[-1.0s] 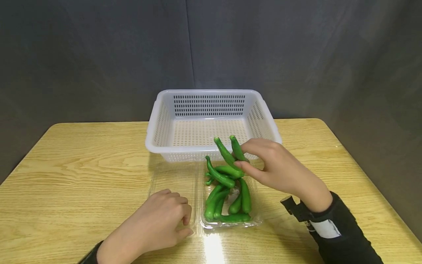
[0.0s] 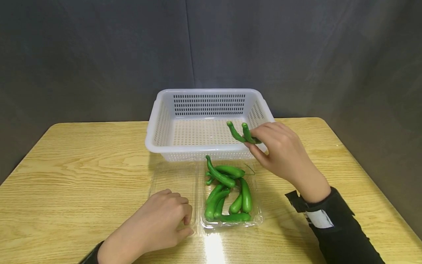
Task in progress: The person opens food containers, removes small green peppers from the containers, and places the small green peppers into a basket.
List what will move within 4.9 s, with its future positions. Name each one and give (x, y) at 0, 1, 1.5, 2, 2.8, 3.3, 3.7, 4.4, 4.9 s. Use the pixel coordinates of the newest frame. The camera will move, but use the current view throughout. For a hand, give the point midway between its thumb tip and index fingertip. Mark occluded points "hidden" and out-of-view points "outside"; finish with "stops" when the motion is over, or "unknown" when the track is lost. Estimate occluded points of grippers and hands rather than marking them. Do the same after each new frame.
pair of small green peppers: (245, 136) (247, 135) (248, 138) (247, 137) (227, 143) stops
right hand: (248, 140) (250, 138) (246, 140) (247, 139) (249, 138) (245, 140) (239, 146) (232, 156) (227, 166)

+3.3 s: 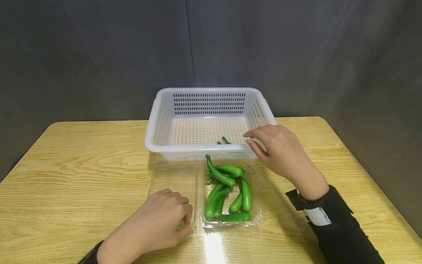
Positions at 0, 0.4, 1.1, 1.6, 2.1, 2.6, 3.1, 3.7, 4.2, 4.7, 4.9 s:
right hand: (246, 139) (239, 146) (232, 155) (227, 166) (227, 173) (227, 173) (228, 173) (227, 170) stops

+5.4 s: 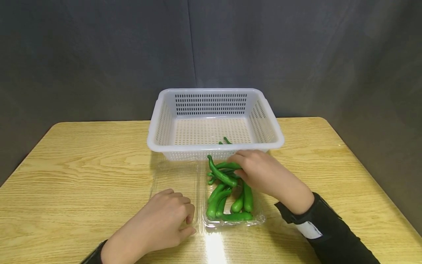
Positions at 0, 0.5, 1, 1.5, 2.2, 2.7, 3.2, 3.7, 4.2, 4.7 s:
small green pepper: (230, 166) (232, 161) (237, 154) (237, 145) (241, 140) (241, 139) (243, 139) (249, 142) hidden hidden
right hand: (232, 166) (237, 162) (241, 158) (244, 151) (247, 145) (247, 143) (250, 138) stops

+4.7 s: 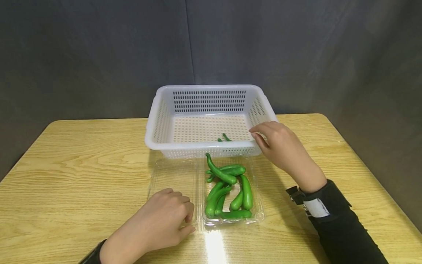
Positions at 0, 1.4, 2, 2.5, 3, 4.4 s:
right hand: (251, 134) (233, 148) (224, 158) (221, 167) (222, 174) (219, 171)

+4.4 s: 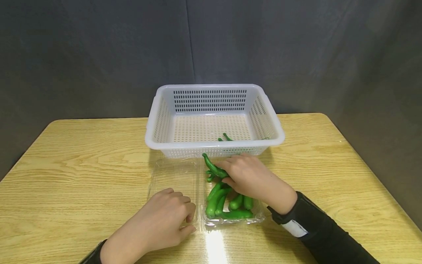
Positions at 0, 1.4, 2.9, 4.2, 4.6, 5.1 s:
curved small green pepper: (217, 171) (215, 163) (224, 147) (238, 133) (240, 132) (242, 131)
right hand: (219, 171) (220, 164) (232, 149) (246, 137) (248, 134) (252, 132)

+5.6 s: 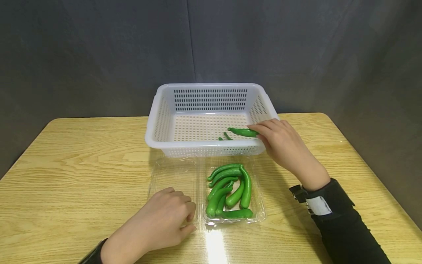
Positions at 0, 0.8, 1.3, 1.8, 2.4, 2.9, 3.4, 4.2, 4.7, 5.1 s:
right hand: (253, 132) (255, 133) (251, 134) (244, 139) (238, 147) (231, 154) (230, 165) (223, 178) (220, 187) (217, 191)

